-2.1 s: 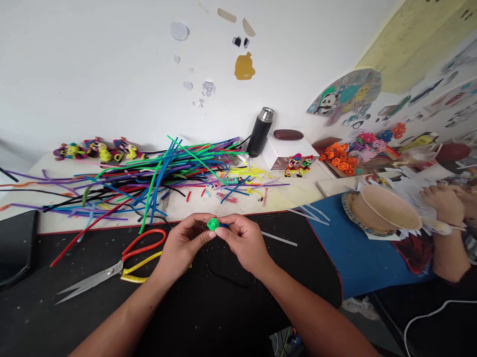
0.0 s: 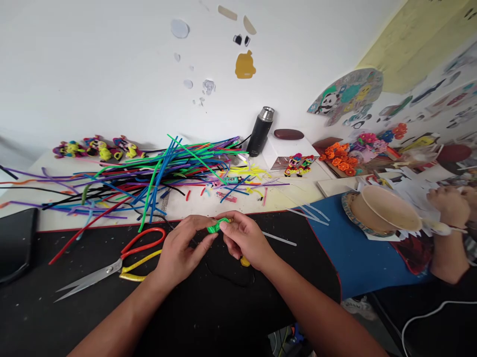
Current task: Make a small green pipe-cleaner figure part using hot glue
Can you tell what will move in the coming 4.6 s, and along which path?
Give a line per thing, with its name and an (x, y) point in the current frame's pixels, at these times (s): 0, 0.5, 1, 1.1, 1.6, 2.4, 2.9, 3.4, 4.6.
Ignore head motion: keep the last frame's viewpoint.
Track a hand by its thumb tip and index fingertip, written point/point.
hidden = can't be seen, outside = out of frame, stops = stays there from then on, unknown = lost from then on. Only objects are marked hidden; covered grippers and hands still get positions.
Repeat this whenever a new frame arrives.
left hand: (214, 234)/(218, 226) (212, 232)/(216, 225) (213, 231)/(217, 226) (211, 232)/(216, 227) (210, 231)/(212, 227) (212, 224)/(212, 218) (214, 226)/(213, 217) (213, 226)/(214, 218) (213, 225)/(215, 220)
right hand: (220, 222)/(216, 222) (223, 218)/(217, 225) (222, 221)/(221, 226) (221, 220)/(220, 226) (220, 220)/(219, 226) (214, 225)/(217, 222) (215, 224)/(218, 223) (216, 224)/(219, 226) (213, 231)/(209, 220)

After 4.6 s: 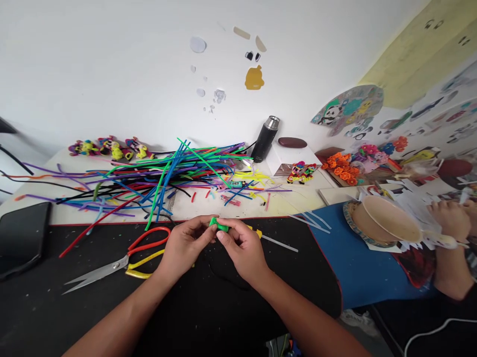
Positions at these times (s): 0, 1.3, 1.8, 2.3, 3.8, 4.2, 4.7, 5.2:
right hand: (219, 232)/(215, 222) (224, 229)/(216, 224) (227, 225)/(219, 223) (222, 231)/(218, 219) (219, 232)/(216, 223) (219, 231)/(216, 225) (223, 229)/(222, 226) (223, 233)/(220, 230)

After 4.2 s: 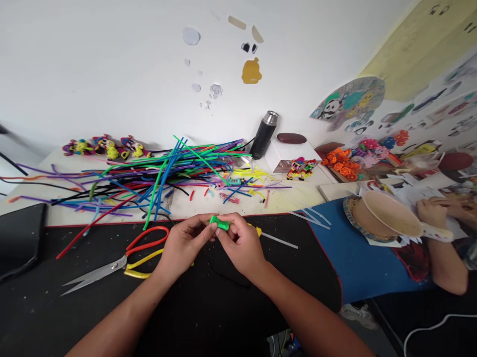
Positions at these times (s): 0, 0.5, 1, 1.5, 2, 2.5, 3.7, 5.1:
green and blue pipe-cleaner figure part: (219, 223) (222, 224) (222, 229) (220, 227) (220, 225) (219, 225) (221, 229) (220, 237)
left hand: (218, 225)/(220, 221) (219, 232)/(221, 213) (217, 232)/(225, 226) (218, 231)/(219, 223) (217, 230)/(216, 224) (219, 230)/(217, 223) (213, 233)/(216, 216) (60, 219)/outside
right hand: (218, 229)/(215, 223) (222, 228)/(221, 225) (221, 232)/(218, 228) (221, 230)/(218, 227) (220, 233)/(218, 224) (220, 232)/(218, 227) (222, 237)/(223, 235) (221, 241)/(218, 241)

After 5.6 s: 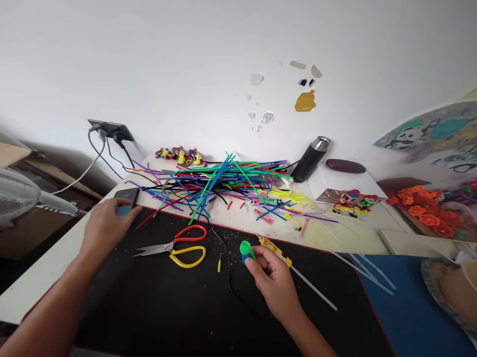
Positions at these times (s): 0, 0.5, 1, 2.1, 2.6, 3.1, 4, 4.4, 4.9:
green and blue pipe-cleaner figure part: (247, 251) (244, 246) (244, 245) (246, 250) (245, 251) (241, 250) (235, 243) (233, 243) (221, 221)
left hand: (141, 206)/(131, 205) (217, 229)/(213, 236) (240, 248)/(242, 235) (244, 254)/(243, 245) (240, 254)/(242, 246) (240, 255)/(239, 248) (232, 246)/(235, 240) (228, 248)/(234, 240) (219, 221)/(221, 220)
right hand: (246, 256)/(243, 256) (244, 253)/(244, 252) (244, 252)/(246, 245) (250, 252)/(245, 251) (246, 255)/(243, 248) (242, 255)/(240, 252) (236, 248)/(235, 243) (234, 248)/(232, 246) (246, 198)/(248, 197)

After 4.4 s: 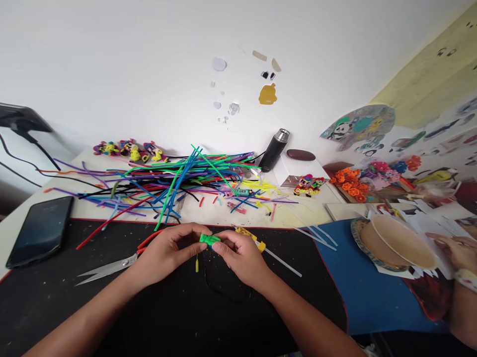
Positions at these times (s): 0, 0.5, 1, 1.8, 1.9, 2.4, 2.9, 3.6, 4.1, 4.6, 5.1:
green and blue pipe-cleaner figure part: (209, 240) (195, 219) (191, 217) (190, 214) (193, 217) (197, 224) (235, 246) (263, 266) (218, 213) (201, 199) (202, 207)
green pipe cleaner: (213, 167) (210, 164) (209, 165) (205, 238) (205, 247) (185, 265) (205, 297) (243, 302) (196, 259) (195, 233) (195, 237)
yellow hot glue gun: (250, 237) (250, 237) (250, 237) (250, 237) (250, 237) (250, 237) (250, 237) (254, 242) (249, 218) (256, 194) (243, 200)
left hand: (205, 246)/(210, 237) (192, 220)/(194, 219) (190, 219)/(191, 217) (186, 218)/(192, 221) (188, 222)/(195, 225) (193, 229)/(197, 229) (232, 250)/(233, 247) (263, 269)/(267, 266) (215, 218)/(216, 217) (202, 200)/(203, 200) (203, 210)/(202, 205)
right hand: (211, 244)/(209, 243) (218, 192)/(220, 191) (216, 179)/(218, 184) (205, 249)/(212, 257) (206, 257)/(212, 265) (232, 264)/(234, 274) (258, 255)/(252, 264) (249, 255)/(249, 265) (244, 225)/(234, 229) (256, 201)/(240, 205) (246, 202)/(230, 211)

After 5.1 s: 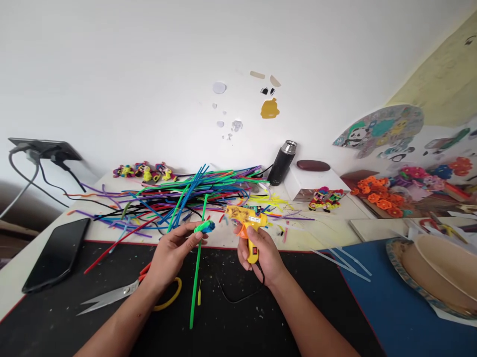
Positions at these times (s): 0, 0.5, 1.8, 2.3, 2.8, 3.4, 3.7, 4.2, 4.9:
green and blue pipe-cleaner figure part: (205, 228) (211, 247) (219, 257) (218, 256) (218, 255) (216, 254) (216, 254) (216, 253) (188, 224)
green pipe cleaner: (198, 262) (206, 265) (212, 274) (211, 274) (210, 273) (209, 272) (209, 272) (209, 272) (179, 268)
yellow hot glue gun: (247, 221) (257, 223) (260, 227) (257, 228) (256, 229) (256, 229) (255, 229) (253, 230) (250, 230)
left hand: (204, 232)/(205, 226) (208, 250)/(209, 239) (215, 261)/(223, 253) (215, 260)/(221, 252) (214, 259)/(221, 251) (213, 258)/(220, 249) (213, 258)/(220, 250) (213, 257)/(219, 249) (187, 229)/(189, 225)
right hand: (250, 224)/(234, 232) (254, 224)/(242, 239) (252, 229)/(249, 257) (250, 231)/(247, 259) (250, 232)/(247, 256) (249, 232)/(245, 255) (247, 233)/(244, 255) (246, 235)/(246, 259) (245, 230)/(235, 245)

